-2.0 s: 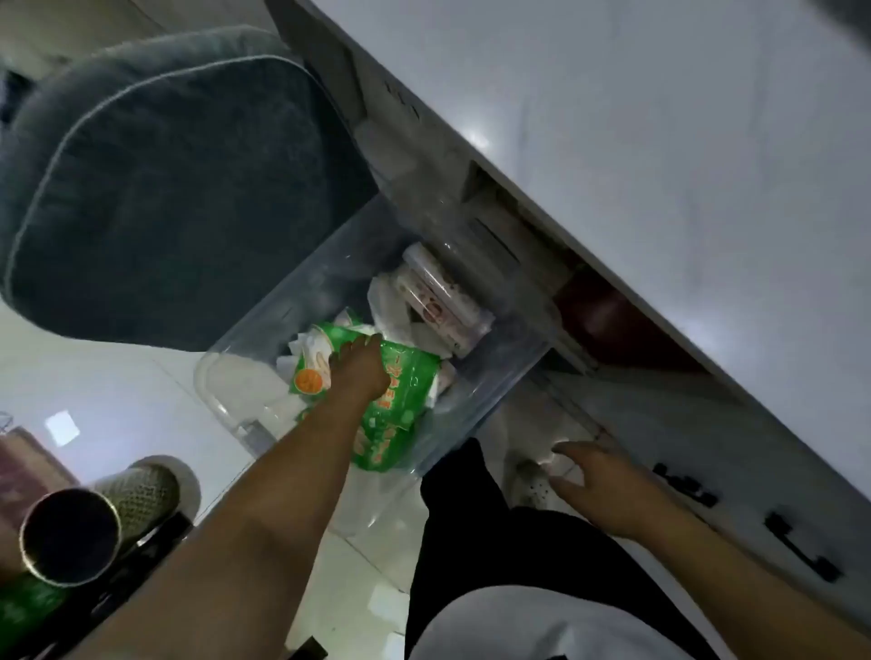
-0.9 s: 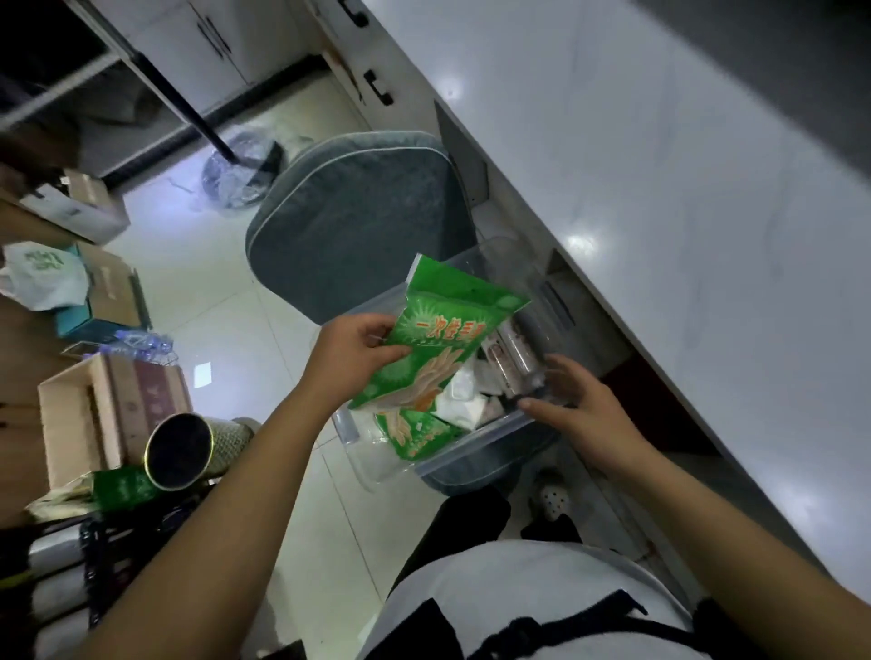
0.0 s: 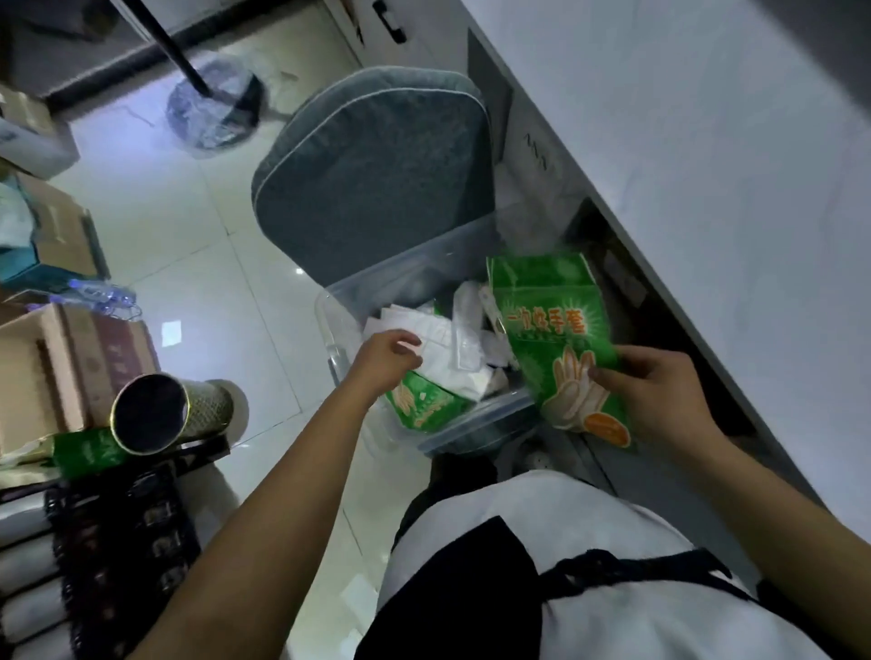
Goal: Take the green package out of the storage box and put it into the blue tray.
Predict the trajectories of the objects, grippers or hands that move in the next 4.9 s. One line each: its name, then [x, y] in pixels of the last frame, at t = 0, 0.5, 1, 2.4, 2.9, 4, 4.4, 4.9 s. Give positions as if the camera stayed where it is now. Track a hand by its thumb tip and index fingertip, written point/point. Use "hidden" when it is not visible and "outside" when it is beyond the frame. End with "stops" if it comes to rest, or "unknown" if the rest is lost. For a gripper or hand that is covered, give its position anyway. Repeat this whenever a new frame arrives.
green disposable glove package: [561, 347] [564, 397] [585, 433] outside outside outside [835, 363] [863, 385]
green disposable glove package: [425, 401] [407, 387] [404, 381] [809, 292] outside [827, 340] outside hidden
left hand: [421, 360]/[422, 346] [449, 408]/[440, 400] [459, 397]/[446, 392] [830, 221]/[824, 222] outside [815, 320]/[823, 327] [795, 323]/[817, 312] [831, 355]/[835, 339]
right hand: [587, 372]/[584, 353] [590, 428]/[587, 407] [605, 473]/[602, 452] outside outside outside [870, 428]/[870, 425] outside

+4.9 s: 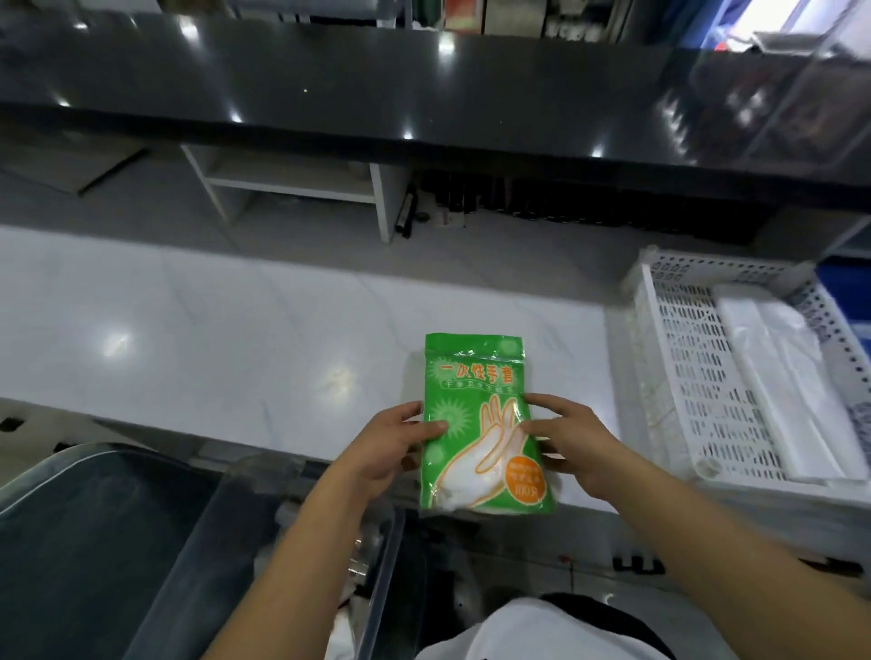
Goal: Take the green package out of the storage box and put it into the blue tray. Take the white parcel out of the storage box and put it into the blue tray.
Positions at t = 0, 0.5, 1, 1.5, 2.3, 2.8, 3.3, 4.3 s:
green disposable glove package: [480, 425] [686, 360] outside outside outside outside outside outside
left hand: [447, 429]/[448, 411] [608, 379]/[602, 325] outside outside outside/[846, 342] outside/[847, 344] outside/[844, 344] [855, 522]/[780, 442]
right hand: [518, 431]/[515, 400] [738, 403]/[712, 373] outside outside outside outside outside outside/[858, 398]

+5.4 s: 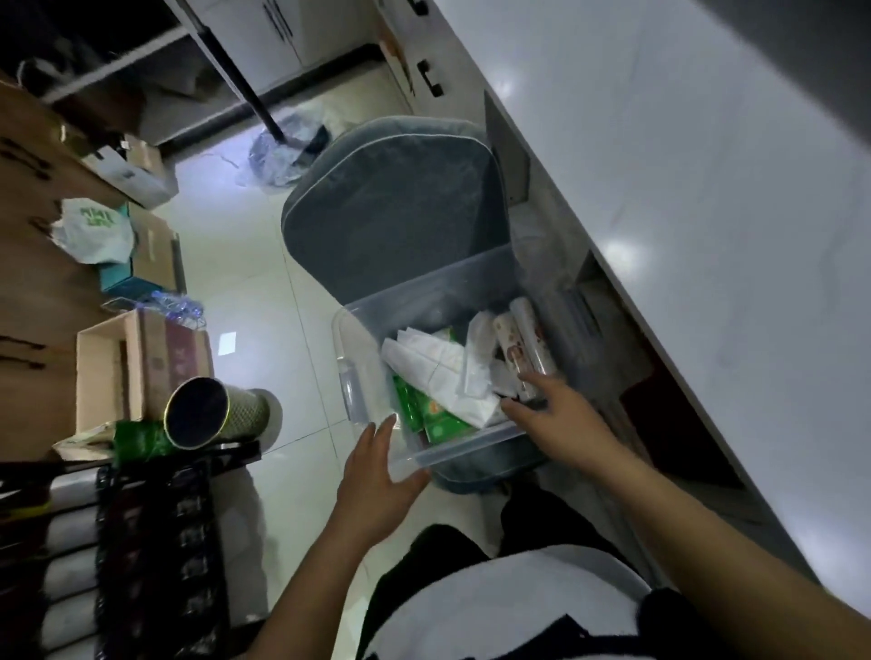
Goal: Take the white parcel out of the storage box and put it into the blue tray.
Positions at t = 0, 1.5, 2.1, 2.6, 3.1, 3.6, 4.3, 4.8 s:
banded bundle of white plastic bags: [479, 354] [451, 362] [418, 368] [503, 386] [557, 396] [563, 401] [559, 399] [567, 410]
white roll with printed label: [514, 354] [514, 354] [514, 354] [514, 354] [516, 351] [517, 346] [472, 365] [436, 381]
left hand: [431, 464]/[394, 410] [438, 396]/[440, 392] [382, 404]/[406, 401] [434, 378]/[444, 376] [532, 349]/[509, 338] [530, 340]/[509, 332] [475, 374]/[472, 338] [527, 352]/[536, 349]
right hand: [500, 402]/[517, 374] [512, 414]/[524, 386] [446, 394]/[433, 370] [534, 415]/[525, 397] [566, 428]/[563, 432] [570, 430]/[565, 437] [564, 430]/[560, 427] [570, 445]/[568, 438]

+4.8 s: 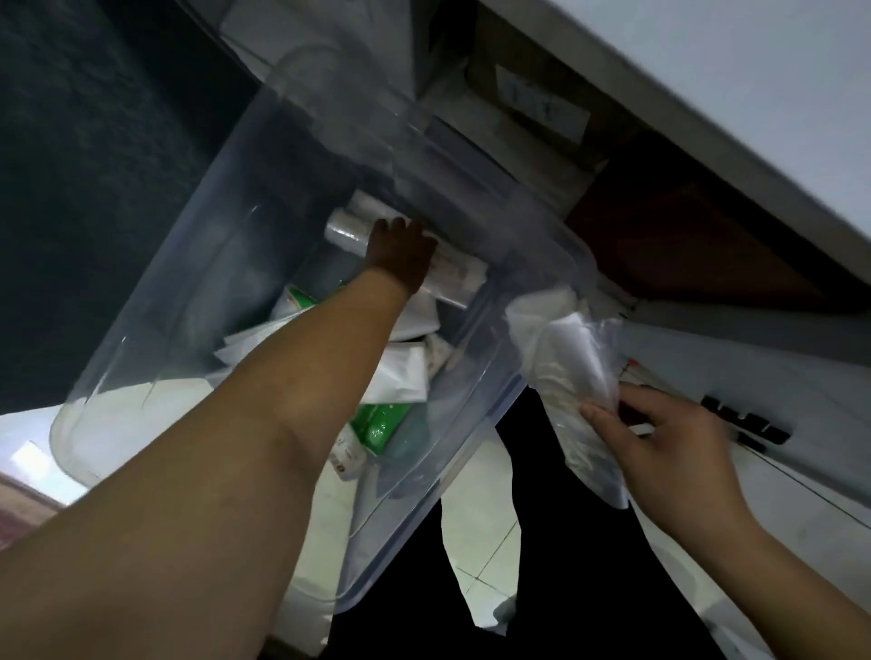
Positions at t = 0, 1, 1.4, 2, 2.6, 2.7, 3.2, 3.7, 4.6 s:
banded bundle of white plastic bags: [572, 391] [565, 382] [563, 370] outside hidden hidden outside outside hidden
banded bundle of white plastic bags: [412, 263] [418, 270] [386, 282] outside hidden outside outside hidden hidden
left hand: [417, 260]/[424, 243] [387, 258]/[396, 236] [300, 308]/[327, 288] outside outside outside outside outside unknown
right hand: [584, 410]/[577, 404] [578, 406]/[569, 393] [605, 420]/[598, 422] outside unknown

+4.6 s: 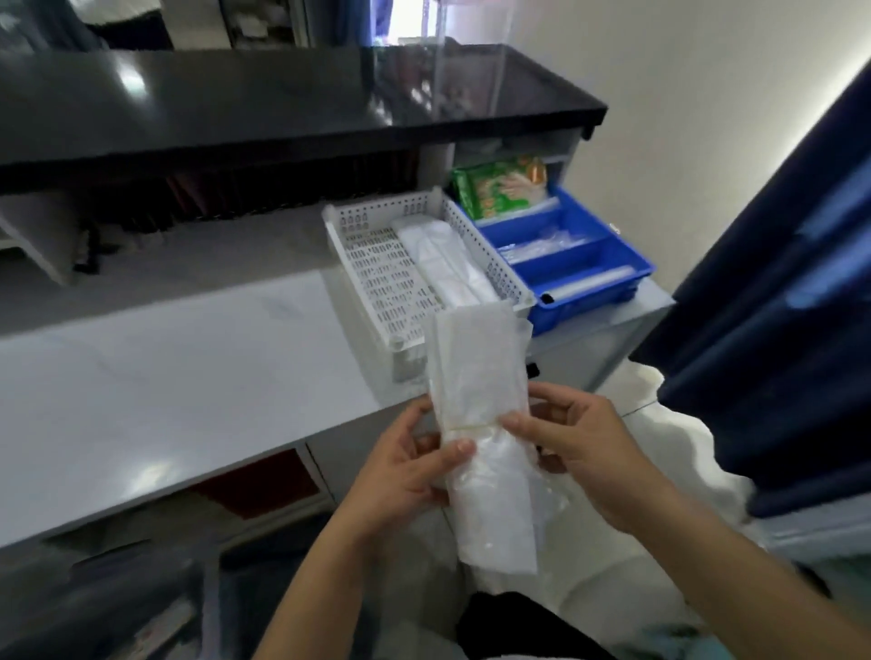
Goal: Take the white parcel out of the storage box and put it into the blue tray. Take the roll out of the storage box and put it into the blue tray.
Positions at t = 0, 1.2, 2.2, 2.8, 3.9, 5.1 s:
banded bundle of white plastic bags: [485, 434] [626, 173] [537, 231] [545, 227] hidden hidden
left hand: [471, 445]/[458, 397] [518, 254]/[480, 237] [515, 224]/[518, 210] [526, 226]/[511, 207] [500, 545]/[438, 558] outside
right hand: [497, 423]/[492, 391] [633, 184]/[631, 170] [536, 222]/[520, 211] [578, 220]/[564, 210] [541, 481]/[488, 457] outside

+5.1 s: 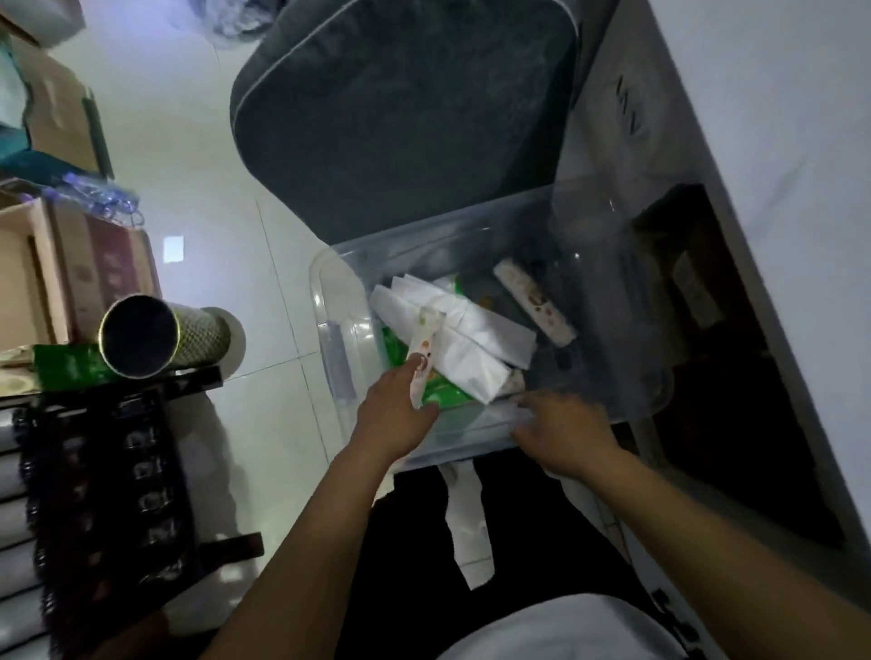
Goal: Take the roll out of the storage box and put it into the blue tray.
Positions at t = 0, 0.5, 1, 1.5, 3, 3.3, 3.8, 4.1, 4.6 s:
white roll with printed label: [423, 354] [425, 347] [410, 345] [402, 338] outside outside hidden hidden hidden
white roll with printed label: [533, 302] [533, 302] [523, 292] [522, 291] outside outside outside outside outside
left hand: [438, 401]/[422, 357] [437, 361]/[415, 336] [429, 351]/[398, 321] [422, 345]/[388, 315] outside outside unknown
right hand: [513, 427]/[516, 410] [530, 430]/[545, 431] [507, 313]/[531, 285] [523, 306]/[531, 285] outside outside outside outside outside

